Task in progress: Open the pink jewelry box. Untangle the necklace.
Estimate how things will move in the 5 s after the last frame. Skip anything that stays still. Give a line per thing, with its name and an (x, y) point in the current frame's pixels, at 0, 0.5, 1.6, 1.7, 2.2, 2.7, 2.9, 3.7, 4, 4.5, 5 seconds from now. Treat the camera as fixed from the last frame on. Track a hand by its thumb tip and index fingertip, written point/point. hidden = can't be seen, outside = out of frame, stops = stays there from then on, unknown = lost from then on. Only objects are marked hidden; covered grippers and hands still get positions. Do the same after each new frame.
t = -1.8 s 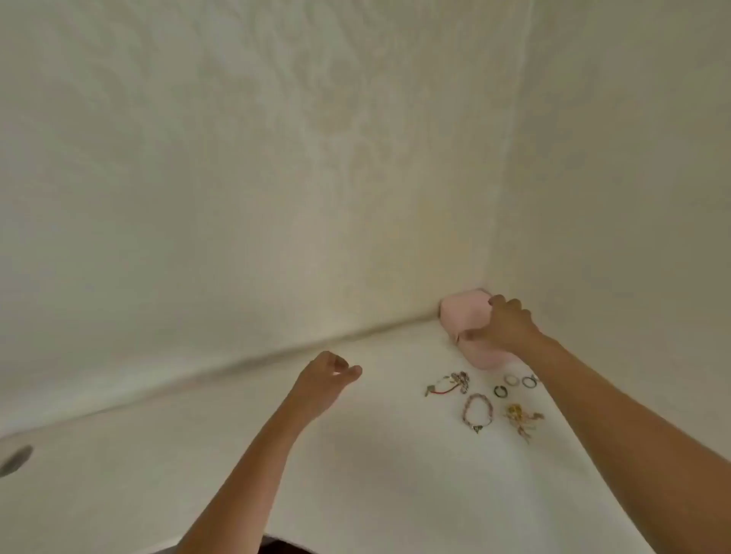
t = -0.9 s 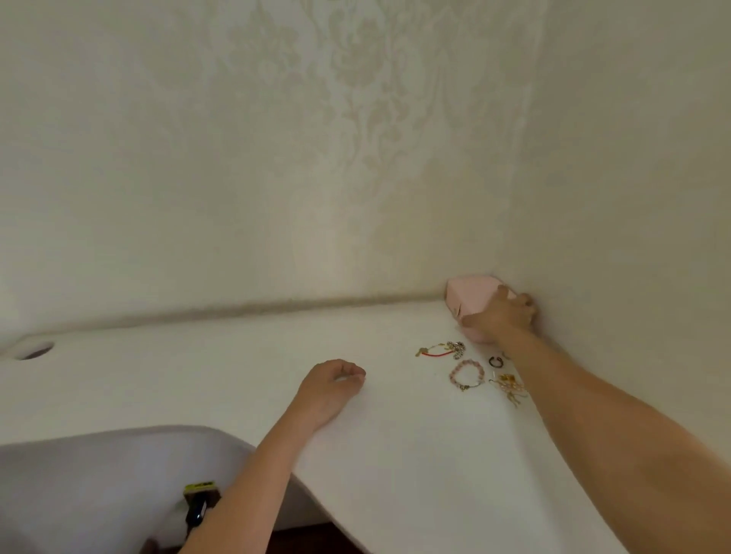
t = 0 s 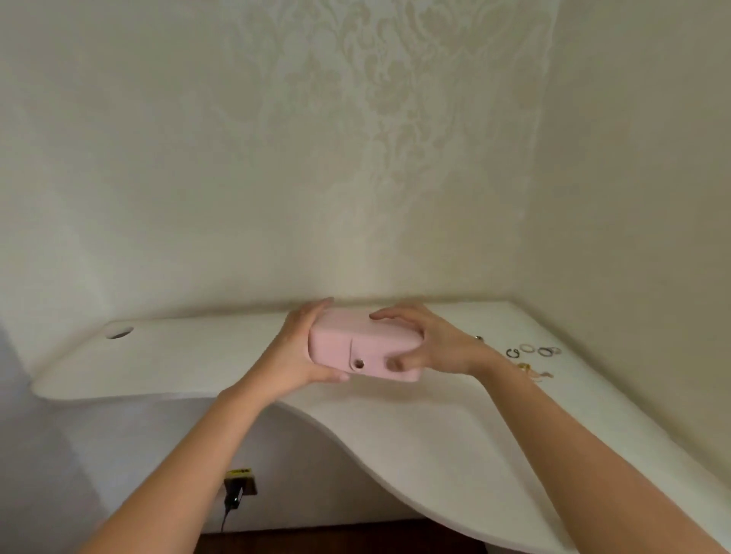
pink jewelry box: (365, 345) (358, 375) (363, 381) (364, 380) (375, 381) (375, 360) (378, 362) (368, 360) (368, 360) (269, 328) (266, 329)
tangled bunch of necklaces: hidden hidden hidden hidden hidden hidden hidden (359, 318) (417, 303) (411, 323) (393, 339)
left hand: (347, 378)/(329, 296) (362, 412)/(341, 357) (355, 402)/(342, 360) (354, 403)/(345, 361) (362, 391)/(366, 340) (346, 315)/(354, 325) (338, 314)/(351, 323) (321, 311)/(340, 322) (315, 320)/(330, 335) (239, 336)/(236, 326) (253, 331)/(253, 319)
right hand: (388, 366)/(372, 318) (381, 411)/(358, 344) (359, 356)/(373, 369) (363, 349)/(384, 367) (386, 331)/(393, 351) (411, 326)/(413, 327) (407, 321)/(404, 313) (365, 303)/(361, 321) (419, 283)/(415, 299) (404, 295)/(406, 311) (382, 311)/(381, 318)

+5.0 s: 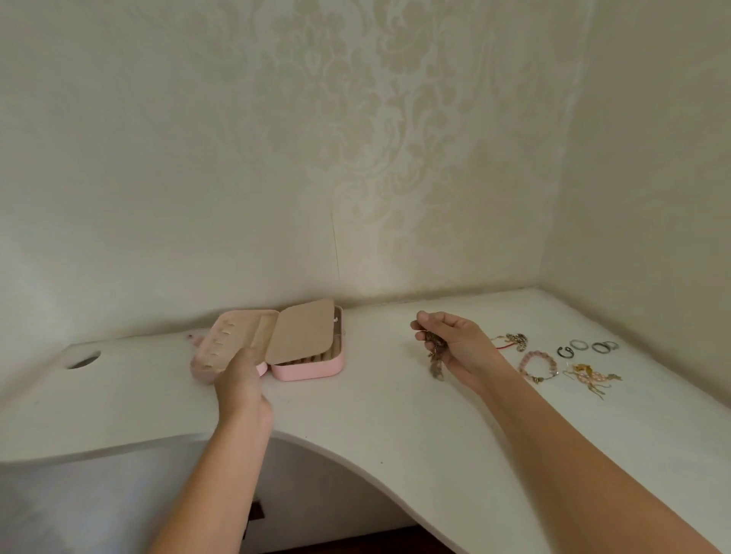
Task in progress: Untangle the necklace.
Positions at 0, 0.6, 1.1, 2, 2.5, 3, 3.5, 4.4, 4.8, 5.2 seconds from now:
tangled bunch of necklaces: (435, 348) (474, 395) (523, 369) (430, 340) (447, 365) (428, 360) (495, 390) (457, 395) (440, 398) (442, 394)
left hand: (258, 351)/(258, 335) (477, 374)/(478, 358) (530, 366)/(531, 368) (400, 288)/(400, 311) (460, 320)/(437, 342) (432, 316)/(414, 341) (508, 354)/(500, 355) (438, 322)/(443, 324) (390, 327)/(394, 332) (405, 344)/(418, 333)
right hand: (417, 315)/(417, 323) (472, 333)/(465, 352) (521, 300)/(507, 301) (571, 300)/(560, 283) (622, 275)/(601, 250) (567, 360)/(573, 372) (595, 314)/(558, 304) (523, 288)/(511, 293) (435, 288)/(431, 295) (414, 352)/(430, 352)

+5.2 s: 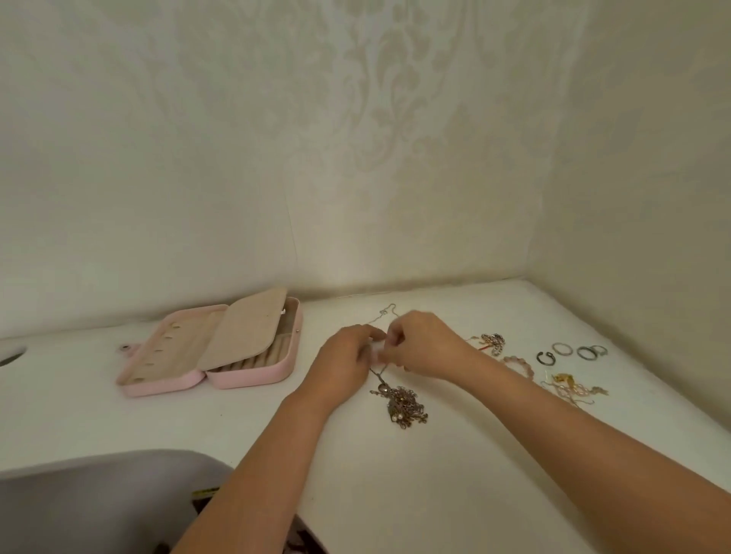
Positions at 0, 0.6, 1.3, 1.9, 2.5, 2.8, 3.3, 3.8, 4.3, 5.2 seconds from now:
tangled bunch of necklaces: (401, 404) (469, 411) (492, 432) (487, 419) (457, 397) (447, 397) (436, 382) (434, 378) (453, 384) (418, 396)
left hand: (364, 345)/(381, 332) (369, 338)/(366, 315) (395, 349)/(345, 319) (404, 357)/(349, 321) (402, 358)/(348, 321) (407, 373)/(352, 331) (409, 376)/(353, 333) (355, 373)/(331, 346) (472, 346)/(489, 353) (447, 345)/(419, 353)
right hand: (369, 357)/(388, 358) (513, 446)/(532, 442) (414, 387)/(427, 372) (426, 344)/(431, 370) (462, 345)/(457, 344) (454, 314)/(440, 337) (469, 323)/(451, 302) (484, 338)/(467, 292) (491, 356)/(459, 308) (478, 340)/(472, 290)

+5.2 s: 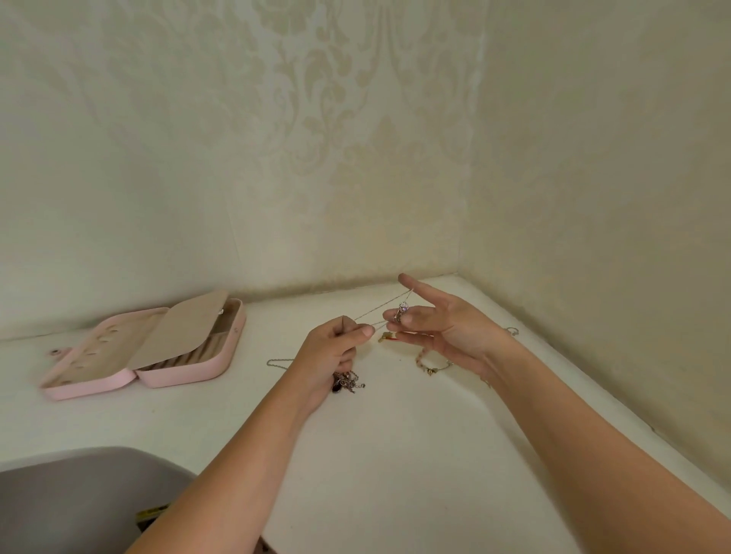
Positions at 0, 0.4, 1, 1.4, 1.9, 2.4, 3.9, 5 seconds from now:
tangled bunch of necklaces: (346, 377) (344, 376) (345, 377) (345, 376) (349, 381) (365, 382) (454, 385) (443, 400)
left hand: (373, 330)/(345, 337) (362, 323)/(343, 333) (364, 335)/(342, 334) (358, 337)/(338, 334) (373, 337)/(352, 344) (330, 341)/(345, 326) (304, 327)/(295, 309) (349, 370)/(347, 331)
right hand: (397, 322)/(395, 280) (390, 317)/(384, 294) (402, 327)/(397, 320) (402, 310)/(397, 303) (397, 328)/(377, 312) (425, 361)/(413, 367) (499, 392)/(491, 389) (386, 327)/(387, 338)

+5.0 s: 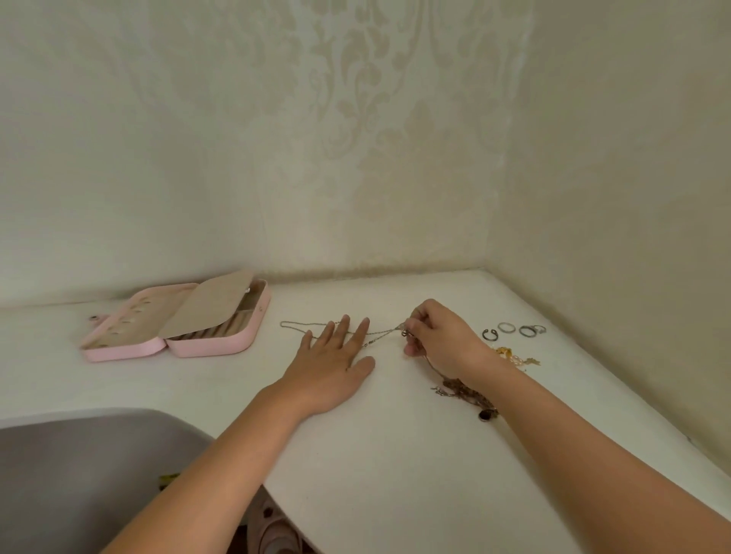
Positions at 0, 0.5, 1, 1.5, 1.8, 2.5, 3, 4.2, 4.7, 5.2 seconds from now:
tangled bunch of necklaces: (463, 392) (475, 384) (480, 390) (479, 389) (479, 395) (486, 383) (482, 381) (469, 381) stops
left hand: (368, 356)/(369, 317) (372, 390)/(382, 354) (325, 352)/(293, 390) (313, 360)/(325, 372) (380, 348)/(385, 320) (416, 333)/(430, 338) (409, 326)/(422, 334) (413, 323)/(415, 324) (408, 320)/(423, 323) (402, 322)/(413, 327)
right hand: (409, 315)/(410, 326) (462, 288)/(461, 300) (436, 302)/(475, 321) (444, 299)/(425, 308) (432, 311)/(415, 323) (430, 327)/(438, 335) (425, 336)/(428, 336) (422, 302)/(433, 329) (431, 301)/(422, 320) (417, 324)/(423, 331)

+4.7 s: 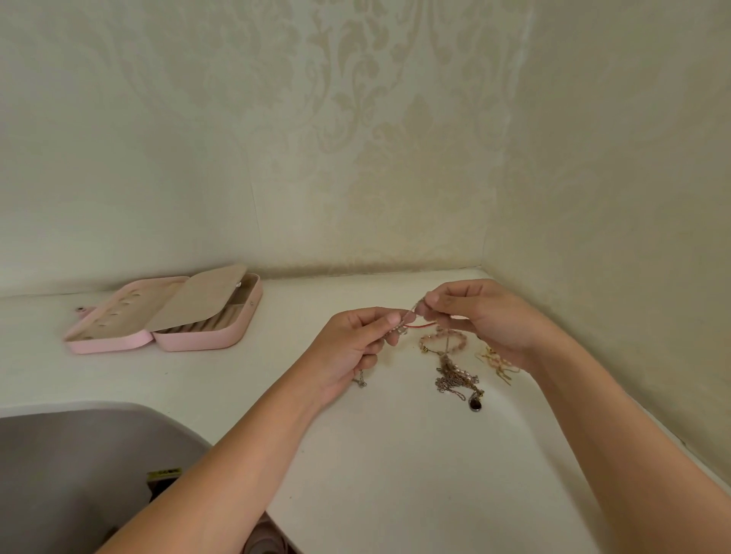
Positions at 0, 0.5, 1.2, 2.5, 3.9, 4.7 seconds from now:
left hand: (400, 317)/(415, 320) (394, 319)/(404, 324) (380, 306)/(388, 304) (398, 316)/(396, 327) (393, 313)/(408, 316) (393, 310)/(402, 314)
right hand: (424, 298)/(415, 317) (409, 321)/(415, 328) (393, 356)/(392, 354) (398, 338)/(403, 340) (402, 326)/(404, 331) (420, 328)/(425, 334)

